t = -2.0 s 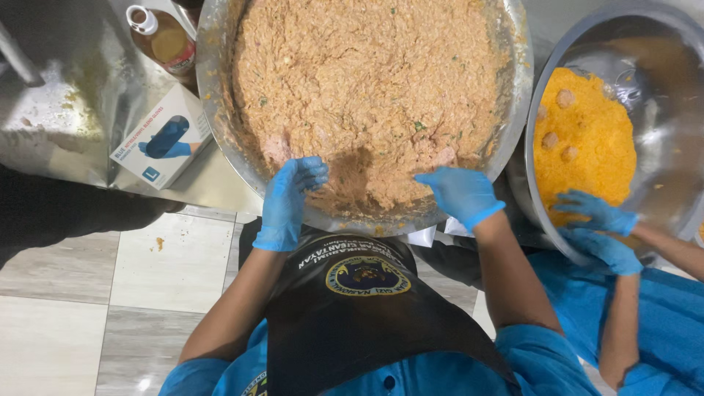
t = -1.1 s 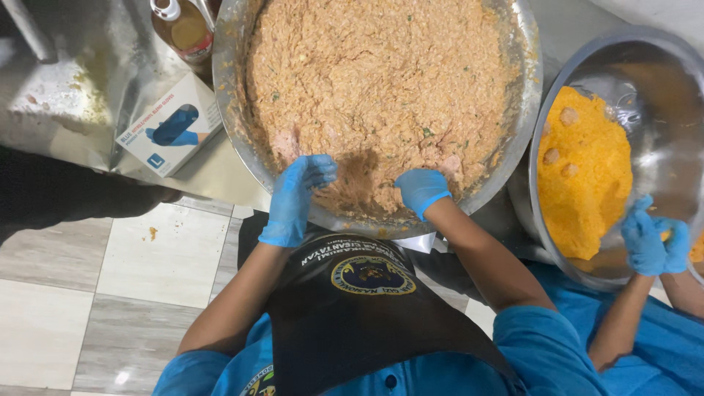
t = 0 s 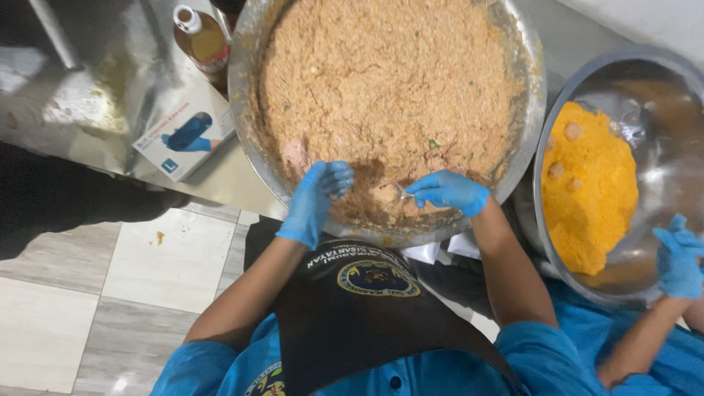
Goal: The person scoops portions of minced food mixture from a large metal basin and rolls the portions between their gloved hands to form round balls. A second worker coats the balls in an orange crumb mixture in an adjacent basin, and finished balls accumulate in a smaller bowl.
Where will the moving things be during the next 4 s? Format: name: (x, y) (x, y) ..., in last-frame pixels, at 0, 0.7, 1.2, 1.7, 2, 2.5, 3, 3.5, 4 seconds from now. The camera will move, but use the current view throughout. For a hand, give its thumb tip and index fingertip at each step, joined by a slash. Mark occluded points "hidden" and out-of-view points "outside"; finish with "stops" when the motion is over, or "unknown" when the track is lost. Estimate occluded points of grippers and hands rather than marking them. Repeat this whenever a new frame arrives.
metal spoon: (403, 194) (377, 179) (375, 178) (388, 169) (387, 181) (396, 167) (384, 173) (370, 185) (367, 177)
ball of minced mixture: (386, 196) (369, 185) (366, 179) (358, 173) (373, 187) (370, 190) (361, 169) (361, 170) (360, 180)
left hand: (320, 163)/(344, 166) (343, 146)/(378, 152) (339, 148)/(373, 154) (326, 145)/(375, 146) (338, 147)/(387, 169) (342, 147)/(394, 174) (333, 145)/(372, 141) (334, 143)/(367, 133) (322, 141)/(371, 141)
right hand: (415, 199)/(404, 195) (416, 203)/(388, 187) (415, 206)/(392, 186) (405, 194)/(399, 176) (418, 198)/(401, 185) (427, 188)/(410, 168) (397, 200)/(392, 181) (380, 201)/(369, 190) (395, 205)/(381, 185)

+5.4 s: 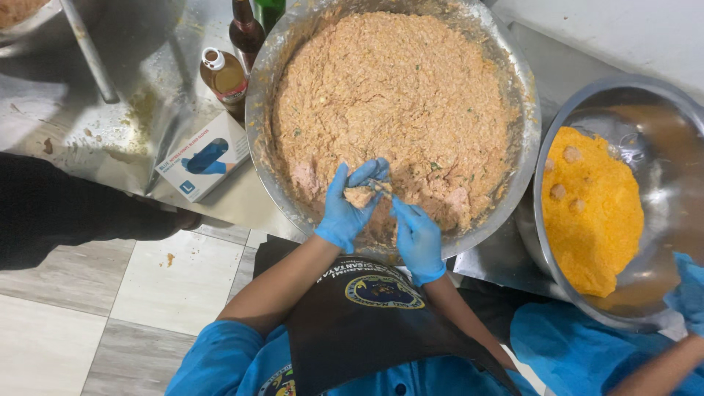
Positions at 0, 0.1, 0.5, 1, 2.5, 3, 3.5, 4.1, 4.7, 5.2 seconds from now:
metal spoon: (383, 189) (377, 195) (374, 204) (371, 198) (381, 208) (376, 206) (390, 199) (368, 213) (388, 194) (370, 213)
ball of minced mixture: (359, 196) (359, 196) (371, 194) (363, 204) (372, 199) (372, 206) (365, 200) stops
right hand: (400, 217)/(395, 201) (390, 220)/(385, 205) (386, 221)/(377, 209) (397, 223)/(383, 205) (393, 222)/(386, 211) (407, 229)/(389, 211) (413, 223)/(403, 205) (383, 227)/(373, 218) (406, 220)/(398, 204) (378, 227)/(372, 219)

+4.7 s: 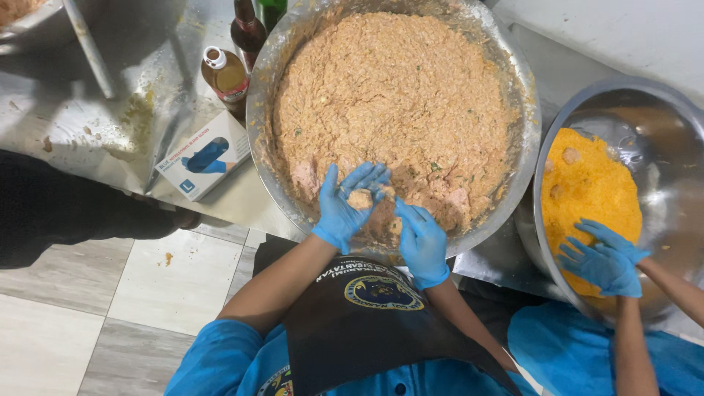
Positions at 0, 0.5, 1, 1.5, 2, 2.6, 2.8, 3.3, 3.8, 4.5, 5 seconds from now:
metal spoon: (388, 194) (370, 214) (404, 208) (598, 210) (614, 199) (441, 197) (385, 196) (376, 202) (379, 215) (394, 203) (383, 206)
ball of minced mixture: (360, 199) (361, 202) (389, 193) (598, 200) (574, 205) stops
left hand: (331, 166)/(370, 165) (335, 167)/(373, 165) (329, 168)/(365, 173) (332, 172)/(362, 175) (333, 169)/(362, 172) (278, 163)/(320, 152) (270, 172)/(313, 158) (271, 185)/(315, 168) (269, 187)/(312, 171) (318, 176)/(355, 173) (347, 173)/(386, 179)
right hand: (406, 220)/(399, 204) (378, 227)/(372, 219) (416, 225)/(406, 213) (606, 212)/(596, 201) (615, 204)/(622, 196) (424, 218)/(409, 203) (405, 211)/(386, 194) (396, 214)/(378, 197) (402, 223)/(378, 215) (415, 220)/(401, 203) (418, 232)/(402, 213)

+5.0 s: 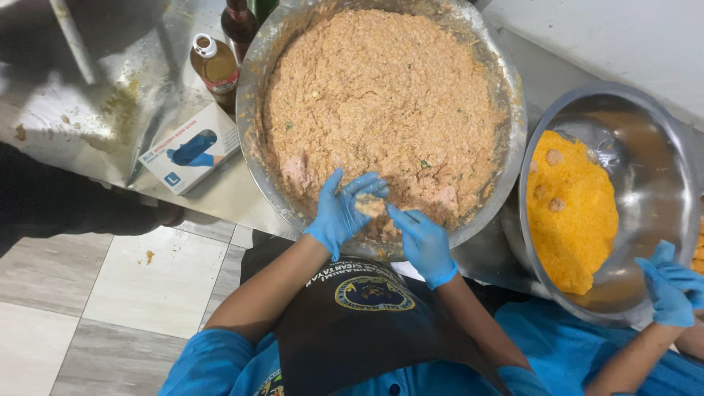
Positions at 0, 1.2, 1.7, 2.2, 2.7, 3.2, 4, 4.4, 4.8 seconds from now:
metal spoon: (374, 201) (365, 209) (371, 202) (383, 186) (375, 196) (371, 196) (427, 154) (375, 187) (364, 201)
ball of minced mixture: (371, 207) (354, 201) (363, 189) (354, 197) (349, 194) (354, 197) (345, 193) (351, 187) (352, 192)
left hand: (338, 169)/(377, 175) (330, 166)/(366, 167) (326, 166)/(364, 165) (338, 166)/(362, 171) (324, 166)/(351, 166) (330, 169)/(359, 167) (323, 169)/(347, 165) (328, 160)/(356, 155) (331, 161)/(362, 159)
right hand: (408, 228)/(392, 209) (376, 227)/(371, 213) (381, 217)/(371, 205) (401, 214)/(391, 194) (391, 225)/(387, 208) (393, 228)/(384, 206) (436, 179)/(436, 166) (384, 209)/(384, 192) (373, 218)/(369, 203)

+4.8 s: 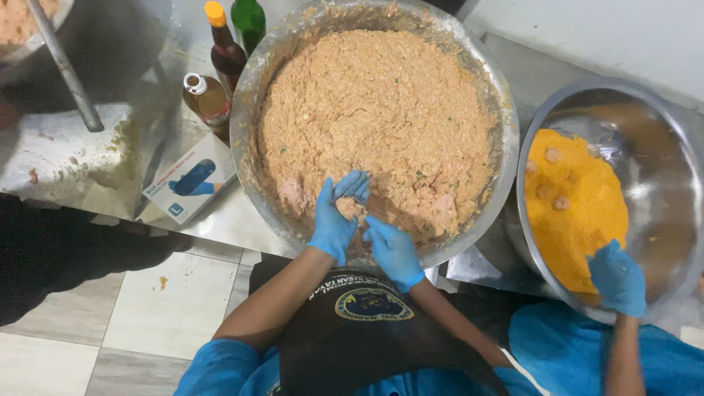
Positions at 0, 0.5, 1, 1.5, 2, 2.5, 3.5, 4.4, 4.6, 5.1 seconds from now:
metal spoon: (362, 216) (365, 218) (374, 197) (355, 220) (357, 205) (359, 222) (374, 196) (358, 221) (368, 204) (359, 214)
left hand: (327, 179)/(358, 174) (328, 182)/(363, 179) (335, 181)/(360, 180) (319, 184)/(345, 171) (325, 178)/(358, 176) (325, 178)/(355, 171) (347, 186)/(372, 185) (326, 181)/(358, 179) (327, 179)/(359, 178) (338, 180)/(375, 184)
right hand: (373, 232)/(368, 218) (379, 230)/(369, 217) (397, 225)/(387, 207) (365, 230)/(355, 223) (383, 227)/(370, 210) (372, 230)/(366, 217) (395, 215)/(387, 202) (392, 236)/(377, 220) (391, 230)/(383, 212) (391, 235)/(375, 218)

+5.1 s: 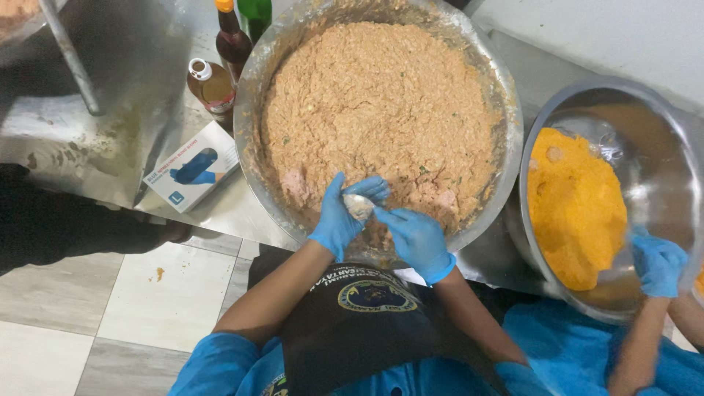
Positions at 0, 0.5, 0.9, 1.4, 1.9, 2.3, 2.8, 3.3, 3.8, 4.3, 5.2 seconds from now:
metal spoon: (362, 207) (368, 208) (369, 206) (358, 202) (363, 206) (373, 202) (375, 226) (385, 230) (564, 216) (597, 220) (355, 200)
ball of minced mixture: (356, 208) (352, 199) (358, 190) (351, 202) (351, 211) (356, 216) (362, 224) (371, 220) (570, 203) (574, 216) (574, 216)
left hand: (340, 173)/(377, 178) (326, 174)/(357, 167) (326, 170)/(350, 157) (329, 174)/(359, 168) (331, 170)/(375, 170) (342, 173)/(387, 185) (337, 178)/(378, 188) (330, 177)/(368, 186) (325, 181)/(358, 191) (325, 183)/(359, 193) (257, 171)/(298, 160)
right hand: (394, 228)/(378, 211) (378, 228)/(373, 215) (375, 219)/(368, 207) (382, 228)/(369, 209) (392, 226)/(378, 208) (402, 223)/(388, 206) (392, 233)/(383, 227) (399, 236)/(388, 230) (561, 223)/(560, 214) (587, 216)/(602, 207) (382, 212)/(363, 200)

